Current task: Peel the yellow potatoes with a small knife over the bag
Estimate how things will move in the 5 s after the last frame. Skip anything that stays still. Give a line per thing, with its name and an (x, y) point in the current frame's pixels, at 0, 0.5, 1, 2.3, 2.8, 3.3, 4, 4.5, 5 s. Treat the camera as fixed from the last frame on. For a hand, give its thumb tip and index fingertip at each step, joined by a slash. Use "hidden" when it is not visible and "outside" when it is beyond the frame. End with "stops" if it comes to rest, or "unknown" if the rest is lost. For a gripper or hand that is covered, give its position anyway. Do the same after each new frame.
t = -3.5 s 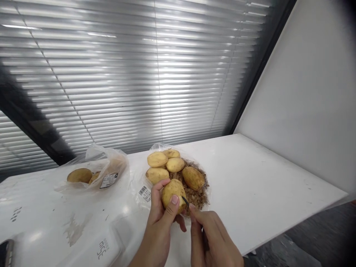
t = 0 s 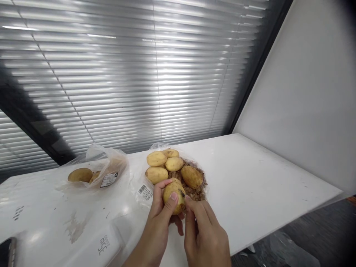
small dark knife: (184, 196) (187, 195) (187, 201) (185, 202) (185, 201) (184, 200) (191, 197) (197, 205) (199, 203)
right hand: (189, 209)/(182, 202) (195, 204)/(188, 198) (195, 218)/(185, 209) (194, 220)/(185, 209) (192, 218)/(183, 207) (190, 217)/(182, 206) (198, 213)/(190, 204) (195, 208)/(193, 197) (189, 200)/(185, 204)

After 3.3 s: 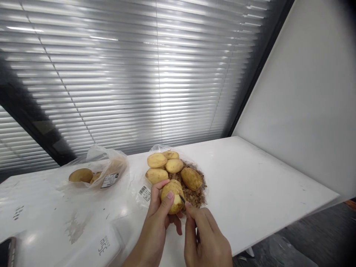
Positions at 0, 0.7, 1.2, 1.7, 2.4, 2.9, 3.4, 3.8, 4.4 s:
partly peeled yellow potato: (172, 197) (174, 199) (175, 201) (176, 202) (176, 201) (176, 202) (176, 203) (177, 204) (175, 202)
small dark knife: (184, 201) (191, 198) (197, 206) (199, 204) (211, 195) (206, 199) (201, 202) (210, 194) (195, 206)
left hand: (170, 190)/(170, 184) (172, 190)/(173, 186) (172, 190)/(173, 186) (174, 193)/(174, 187) (175, 194)/(174, 187) (176, 193)/(175, 187) (177, 194)/(176, 188) (176, 195)/(176, 189) (171, 191)/(173, 186)
right hand: (190, 217)/(182, 207) (197, 214)/(190, 205) (195, 209)/(193, 198) (189, 201)/(185, 205) (199, 195)/(199, 198) (192, 198)/(187, 195) (188, 199)/(184, 207) (195, 193)/(196, 200) (197, 208)/(187, 210)

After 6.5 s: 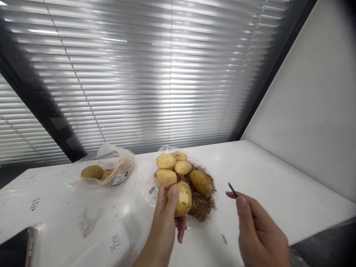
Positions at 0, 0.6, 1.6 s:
partly peeled yellow potato: (180, 199) (181, 200) (193, 216)
small dark knife: (234, 191) (213, 203) (212, 201)
left hand: (176, 186)/(178, 187) (182, 187)/(184, 183) (194, 198)/(197, 198)
right hand: (237, 199)/(226, 195) (204, 206)/(197, 199) (212, 201)/(203, 196)

